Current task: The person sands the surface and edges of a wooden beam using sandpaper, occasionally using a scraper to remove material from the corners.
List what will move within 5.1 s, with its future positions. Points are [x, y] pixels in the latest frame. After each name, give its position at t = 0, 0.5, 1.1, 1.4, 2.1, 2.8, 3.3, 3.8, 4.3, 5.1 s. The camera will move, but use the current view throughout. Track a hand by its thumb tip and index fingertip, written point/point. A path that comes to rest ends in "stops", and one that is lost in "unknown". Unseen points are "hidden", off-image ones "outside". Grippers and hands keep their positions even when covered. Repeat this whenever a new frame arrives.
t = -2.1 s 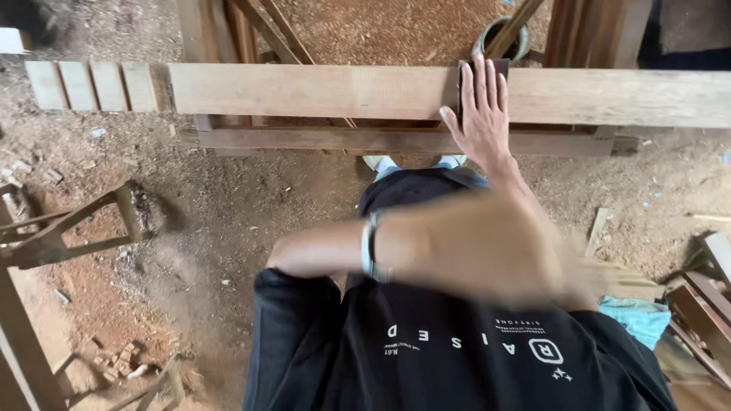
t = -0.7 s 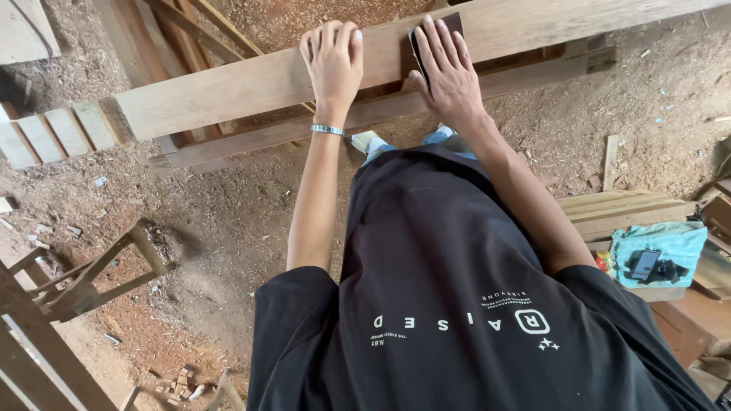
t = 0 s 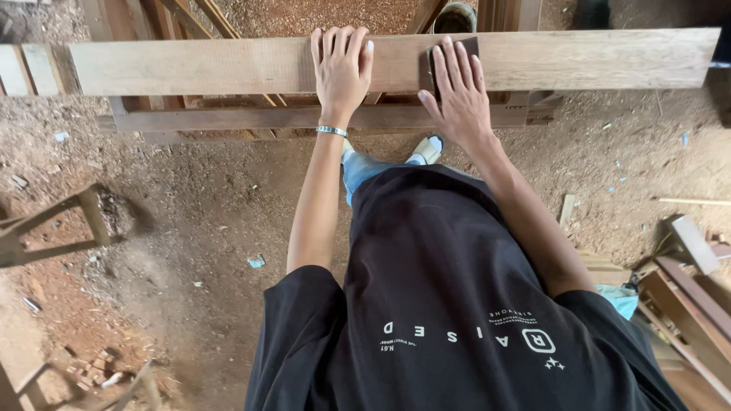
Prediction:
dark folded sandpaper: [455, 66] [461, 68] [399, 78] [398, 58] [305, 60] [303, 72] [307, 71] [296, 64] [332, 74] [360, 76]
left hand: [369, 45]/[364, 30] [368, 45]/[363, 33] [324, 53]/[325, 37] [271, 49]/[267, 30] [270, 55]/[268, 32] [242, 57]/[239, 38] [224, 67]/[220, 51] [227, 74]/[223, 55] [204, 70]/[190, 48] [203, 74]/[191, 53]
right hand: [420, 91]/[440, 48] [423, 92]/[447, 46] [366, 97]/[388, 55] [357, 62]/[394, 25] [272, 81]/[291, 38] [276, 100]/[279, 57] [287, 104]/[283, 59] [277, 97]/[272, 52] [309, 103]/[309, 60] [318, 95]/[349, 51]

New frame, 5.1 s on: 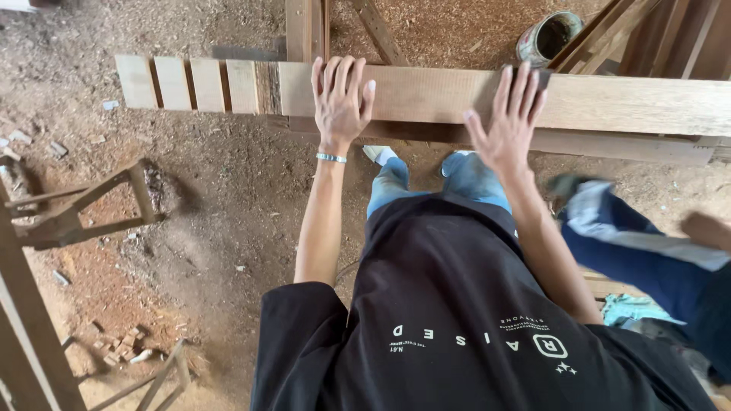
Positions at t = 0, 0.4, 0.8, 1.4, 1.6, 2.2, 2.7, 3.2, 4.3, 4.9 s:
dark folded sandpaper: [522, 91] [509, 70] [528, 64] [512, 74] [513, 76] [511, 76] [497, 70] [476, 66] [442, 92] [397, 75]
left hand: [369, 80]/[359, 59] [399, 61]/[391, 42] [393, 57]/[385, 39] [395, 54]/[387, 36] [394, 54]/[386, 35] [390, 56]/[383, 37] [390, 61]/[385, 42] [367, 65]/[366, 48] [334, 53]/[331, 34] [330, 53]/[327, 34]
right hand: [469, 107]/[513, 67] [454, 92]/[496, 48] [473, 81]/[520, 41] [465, 97]/[501, 52] [466, 98]/[502, 52] [463, 96]/[499, 52] [441, 94]/[481, 44] [442, 90]/[457, 48] [409, 118]/[429, 73] [355, 124]/[383, 61]

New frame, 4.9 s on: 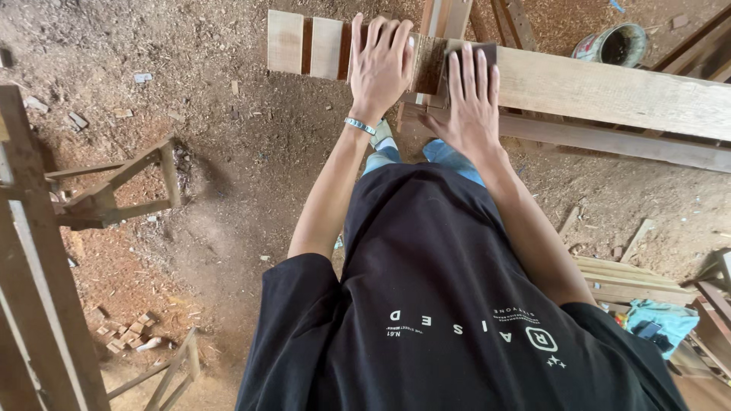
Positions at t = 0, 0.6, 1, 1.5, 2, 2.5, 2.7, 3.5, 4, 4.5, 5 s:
dark folded sandpaper: [472, 71] [461, 45] [457, 48] [453, 51] [452, 49] [453, 47] [452, 71] [451, 62] [452, 61] [460, 61] [452, 55]
right hand: [419, 117]/[459, 55] [411, 106]/[445, 30] [411, 104]/[441, 29] [409, 109]/[434, 33] [407, 101]/[433, 32] [404, 96]/[437, 25] [405, 124]/[438, 54] [412, 120]/[435, 43] [412, 117]/[437, 41] [414, 107]/[445, 37] [403, 106]/[437, 35]

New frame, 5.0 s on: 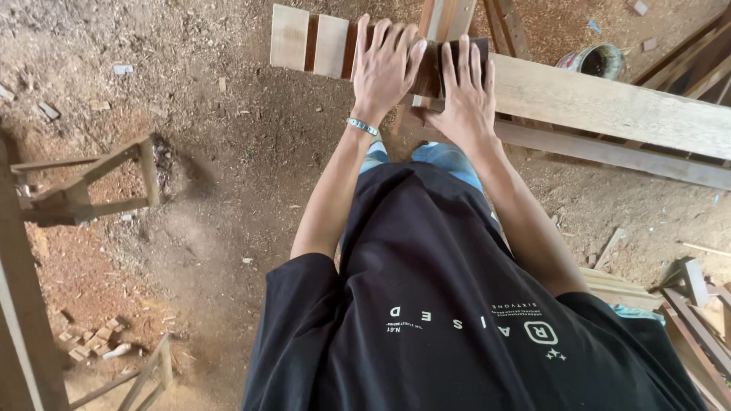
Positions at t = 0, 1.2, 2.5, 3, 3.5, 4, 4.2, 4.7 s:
dark folded sandpaper: [464, 66] [457, 69] [424, 92] [414, 93] [407, 69] [399, 68] [400, 89] [402, 74]
left hand: [422, 45]/[412, 27] [427, 50]/[414, 20] [430, 113]/[416, 85] [426, 107]/[422, 79] [418, 80]/[410, 61] [414, 74]/[403, 54] [411, 100]/[403, 79] [418, 89]/[406, 67]
right hand: [413, 113]/[451, 46] [424, 118]/[447, 53] [506, 82]/[507, 76] [499, 90]/[503, 76] [504, 90]/[507, 76] [500, 85]/[504, 72] [496, 88]/[502, 70] [472, 136]/[492, 62]

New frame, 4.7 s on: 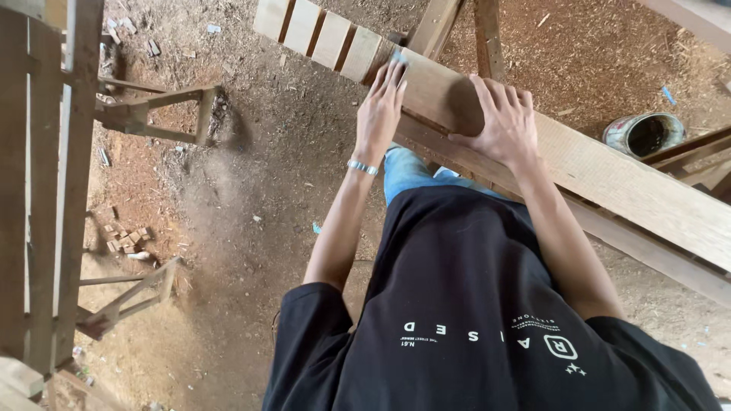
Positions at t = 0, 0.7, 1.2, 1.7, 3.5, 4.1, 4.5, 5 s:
dark folded sandpaper: [393, 70] [394, 91] [389, 97] [388, 105] [389, 99] [362, 77] [381, 89] [452, 156]
scraper with black and orange handle: hidden hidden hidden hidden hidden [555, 138] [558, 166] [584, 152]
left hand: [405, 86]/[400, 64] [404, 105]/[401, 83] [398, 111]/[394, 90] [398, 116]/[395, 95] [401, 113]/[396, 91] [361, 78]/[360, 74] [375, 83]/[374, 70] [448, 135]/[458, 124]
right hand: [449, 142]/[477, 72] [454, 142]/[481, 74] [456, 146]/[482, 79] [457, 145]/[484, 82] [664, 78]/[699, 55] [550, 162]/[569, 145] [522, 172]/[541, 149] [449, 151]/[448, 136]

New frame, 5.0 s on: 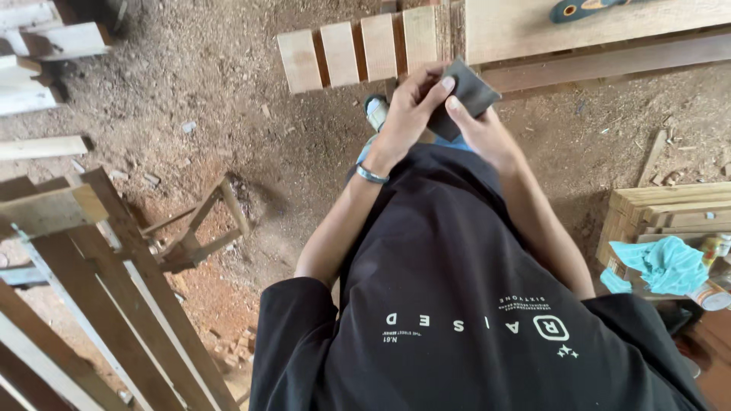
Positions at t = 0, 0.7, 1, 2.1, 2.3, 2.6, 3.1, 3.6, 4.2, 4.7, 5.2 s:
dark folded sandpaper: [461, 98] [460, 59] [459, 10] [434, 9] [435, 31] [432, 39] [439, 26] outside outside outside [546, 44]
left hand: [447, 82]/[451, 64] [453, 93]/[446, 92] [418, 61]/outside [409, 70]/outside [415, 72]/outside [414, 69]/outside [409, 70]/outside [409, 66]/outside [408, 64]/outside [405, 64]/outside [418, 61]/[413, 5]
right hand: [456, 95]/[447, 80] [460, 48]/[453, 61] [456, 22]/[479, 8] [429, 13]/[448, 36] [432, 26]/[452, 53] [429, 28]/[450, 55] [433, 18]/[454, 40] outside/[452, 18] outside/[456, 22] outside [551, 38]/[519, 56]

